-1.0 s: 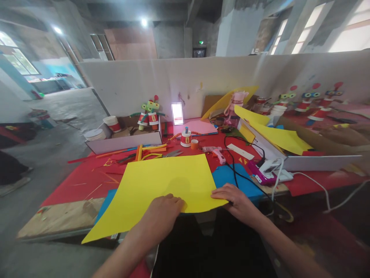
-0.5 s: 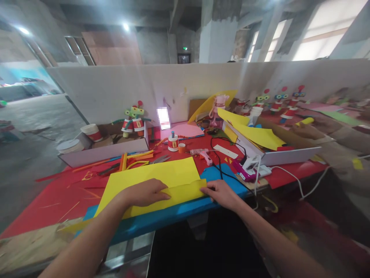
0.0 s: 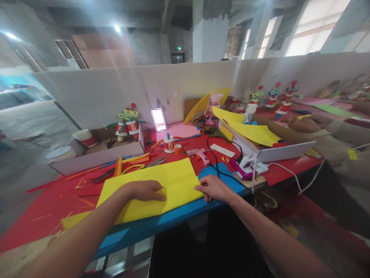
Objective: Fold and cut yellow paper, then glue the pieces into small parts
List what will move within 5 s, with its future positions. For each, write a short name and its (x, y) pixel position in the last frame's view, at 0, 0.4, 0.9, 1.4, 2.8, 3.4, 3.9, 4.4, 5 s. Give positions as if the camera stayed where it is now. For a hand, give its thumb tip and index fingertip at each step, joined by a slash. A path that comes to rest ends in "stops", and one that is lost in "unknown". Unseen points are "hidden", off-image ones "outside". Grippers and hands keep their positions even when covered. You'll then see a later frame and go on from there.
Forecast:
left hand: (167, 199)/(162, 195) (167, 198)/(162, 193) (168, 195)/(162, 196) (169, 194)/(161, 196) (163, 190)/(157, 184) (148, 203)/(138, 212) (111, 219)/(118, 213) (95, 216)/(105, 212) (103, 212)/(96, 222)
right hand: (194, 188)/(203, 192) (194, 188)/(203, 192) (195, 187)/(202, 192) (196, 186)/(201, 190) (199, 184)/(201, 189) (175, 199)/(169, 187) (165, 190)/(168, 192) (163, 197)/(168, 196) (160, 199)/(172, 188)

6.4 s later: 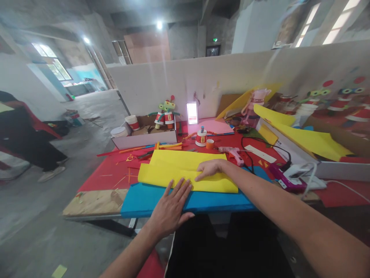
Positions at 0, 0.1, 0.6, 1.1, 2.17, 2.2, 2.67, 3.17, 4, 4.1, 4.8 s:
yellow paper sheet: (186, 171) (188, 170) (187, 167) (191, 166) (192, 167) (192, 167) (190, 167) (194, 170) stops
left hand: (194, 217)/(195, 187) (194, 217)/(195, 187) (193, 209)/(198, 186) (191, 208)/(196, 186) (193, 206)/(199, 186) (193, 206)/(199, 186) (192, 207)/(197, 185) (184, 204)/(188, 181) unknown
right hand: (195, 182)/(204, 180) (195, 181)/(204, 180) (198, 180)/(204, 176) (188, 216)/(193, 184) (207, 210)/(206, 183) (207, 210)/(206, 183) (215, 211)/(214, 185) (222, 213)/(220, 187) (185, 215)/(178, 187) stops

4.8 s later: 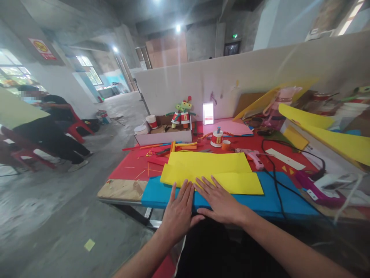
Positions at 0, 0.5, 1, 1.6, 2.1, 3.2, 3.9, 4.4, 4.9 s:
yellow paper sheet: (208, 171) (209, 172) (209, 170) (207, 171) (206, 172) (205, 172) (197, 144) (228, 113) (230, 117)
left hand: (204, 218)/(196, 187) (189, 209)/(179, 186) (177, 200)/(178, 184) (178, 202)/(175, 184) (224, 214)/(223, 192) (164, 165)/(163, 164) (157, 146)/(154, 140) (214, 141)/(211, 141) (219, 146)/(213, 145)
right hand: (198, 213)/(193, 186) (198, 212)/(192, 187) (193, 214)/(191, 187) (229, 210)/(223, 187) (242, 212)/(236, 189) (241, 213)/(237, 189) (239, 193)/(232, 180) (237, 127)/(230, 123) (240, 129)/(233, 127)

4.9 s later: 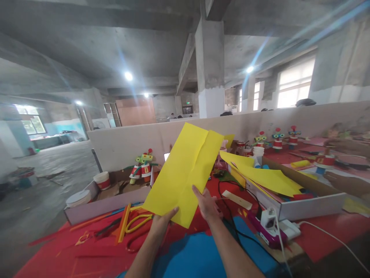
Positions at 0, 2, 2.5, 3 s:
yellow paper sheet: (185, 174) (138, 208) (127, 204) (161, 210)
left hand: (178, 208)/(174, 207) (150, 239)/(142, 262) (135, 237)/(132, 246) (156, 238)/(150, 262)
right hand: (194, 185)/(190, 183) (202, 226)/(207, 244) (198, 239)/(198, 240) (185, 238)/(188, 252)

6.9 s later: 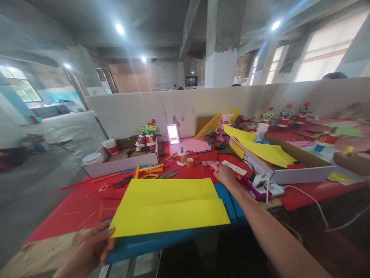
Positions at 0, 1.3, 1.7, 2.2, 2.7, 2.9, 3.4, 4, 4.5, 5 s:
yellow paper sheet: (171, 205) (184, 200) (183, 201) (182, 202) (180, 202) (181, 200) (185, 197) (181, 196) (185, 191) (200, 190)
red-handled scissors: (121, 182) (121, 182) hidden hidden hidden hidden (125, 185) (143, 202) (146, 203) (146, 189)
left hand: (122, 227)/(115, 229) (117, 175)/(121, 175) (132, 181)/(136, 176) unknown
right hand: (217, 172)/(218, 169) (170, 227)/(164, 212) unknown

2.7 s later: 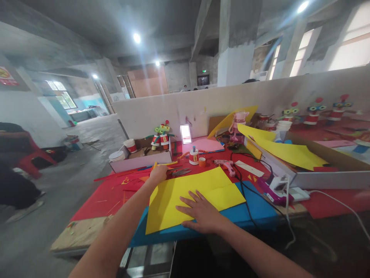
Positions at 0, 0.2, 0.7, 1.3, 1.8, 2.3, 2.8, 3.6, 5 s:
yellow paper sheet: (192, 198) (193, 196) (197, 193) (194, 192) (197, 187) (212, 188) stops
red-handled scissors: hidden hidden (144, 179) (159, 195) (161, 196) (161, 183) (156, 209) (157, 210) (159, 217)
left hand: (168, 174)/(167, 174) (165, 169)/(165, 169) (149, 179)/(146, 183) (157, 198)/(156, 197) (159, 199)/(158, 198) (160, 192)/(161, 186) (154, 211)/(160, 204) (147, 217)/(156, 207) (154, 223)/(162, 212)

